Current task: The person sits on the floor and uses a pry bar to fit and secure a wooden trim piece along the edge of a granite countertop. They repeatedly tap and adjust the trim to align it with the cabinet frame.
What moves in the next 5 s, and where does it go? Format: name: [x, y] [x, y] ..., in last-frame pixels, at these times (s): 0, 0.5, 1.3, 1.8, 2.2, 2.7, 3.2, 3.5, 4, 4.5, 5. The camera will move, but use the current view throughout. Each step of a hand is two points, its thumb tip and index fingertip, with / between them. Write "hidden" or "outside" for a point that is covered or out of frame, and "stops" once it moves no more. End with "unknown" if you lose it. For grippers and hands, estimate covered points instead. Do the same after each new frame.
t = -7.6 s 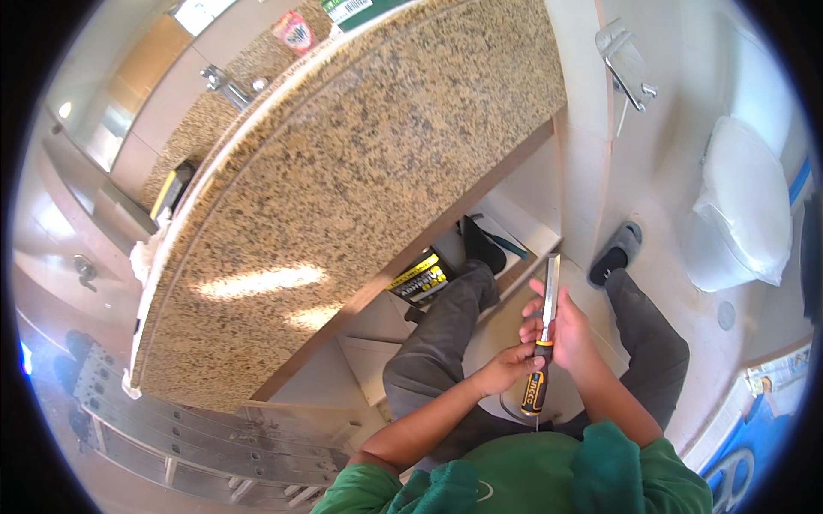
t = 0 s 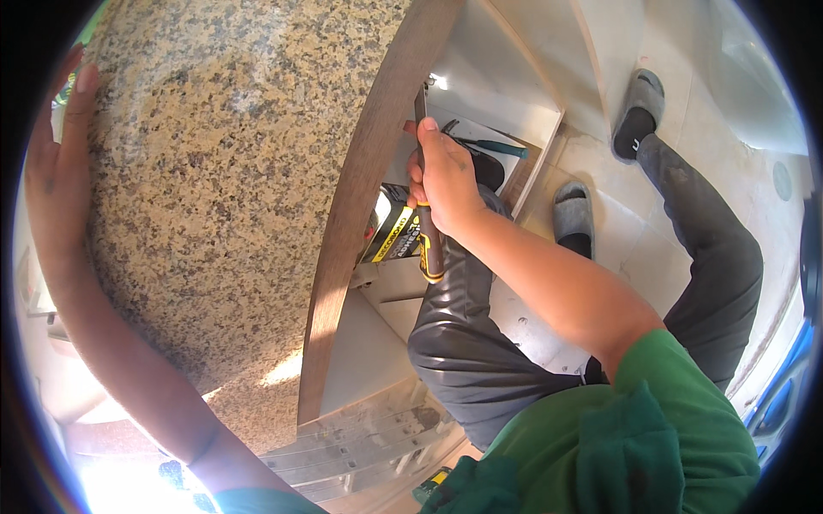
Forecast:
chisel with black and yellow handle: [426, 193] [420, 201] [585, 272] [638, 272] [638, 272] stops
right hand: [429, 122]/[399, 140] [428, 125]/[399, 141] [577, 201]/[551, 224] [633, 215]/[616, 231] [630, 216]/[614, 233] [627, 218]/[627, 244] [627, 218]/[625, 244] [624, 218]/[611, 233] [627, 216]/[622, 240] stops

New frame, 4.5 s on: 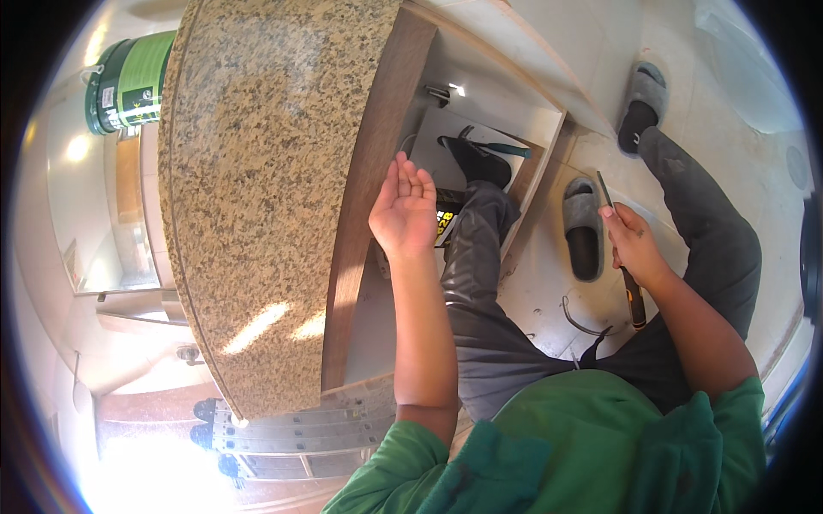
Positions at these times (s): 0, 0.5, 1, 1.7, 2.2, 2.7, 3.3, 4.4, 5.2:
chisel with black and yellow handle: [622, 254] [623, 254] [622, 256] [436, 232] [406, 227] [406, 221] stops
left hand: [388, 177]/[395, 160] [390, 158]/[401, 140] [403, 169]/[409, 157] [111, 208]/[113, 187] [105, 209]/[113, 183] [107, 205]/[115, 178] unknown
right hand: [606, 207]/[609, 231] [606, 207]/[609, 231] [611, 205]/[601, 220] [428, 173]/[416, 197] [402, 164]/[394, 194] [403, 161]/[395, 190] [405, 160]/[398, 189] [405, 160]/[396, 188] [405, 154]/[397, 181]

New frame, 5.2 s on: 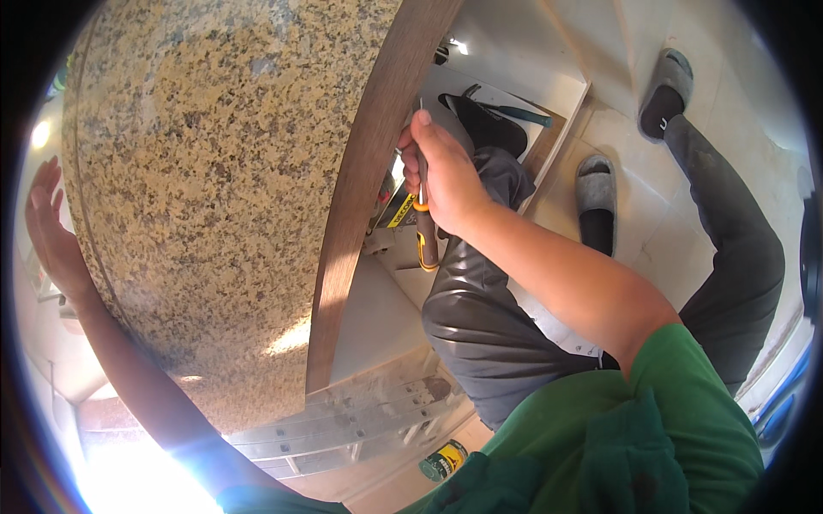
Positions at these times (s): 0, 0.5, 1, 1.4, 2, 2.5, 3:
chisel with black and yellow handle: [422, 193] [421, 181] [424, 163] [426, 164] [456, 158] [456, 138] [450, 190]
right hand: [425, 104]/[408, 140] [427, 97]/[409, 133] [436, 76]/[414, 111] [443, 75]/[415, 110] [435, 90]/[431, 80] [431, 84]/[434, 77] [412, 150]/[409, 121]

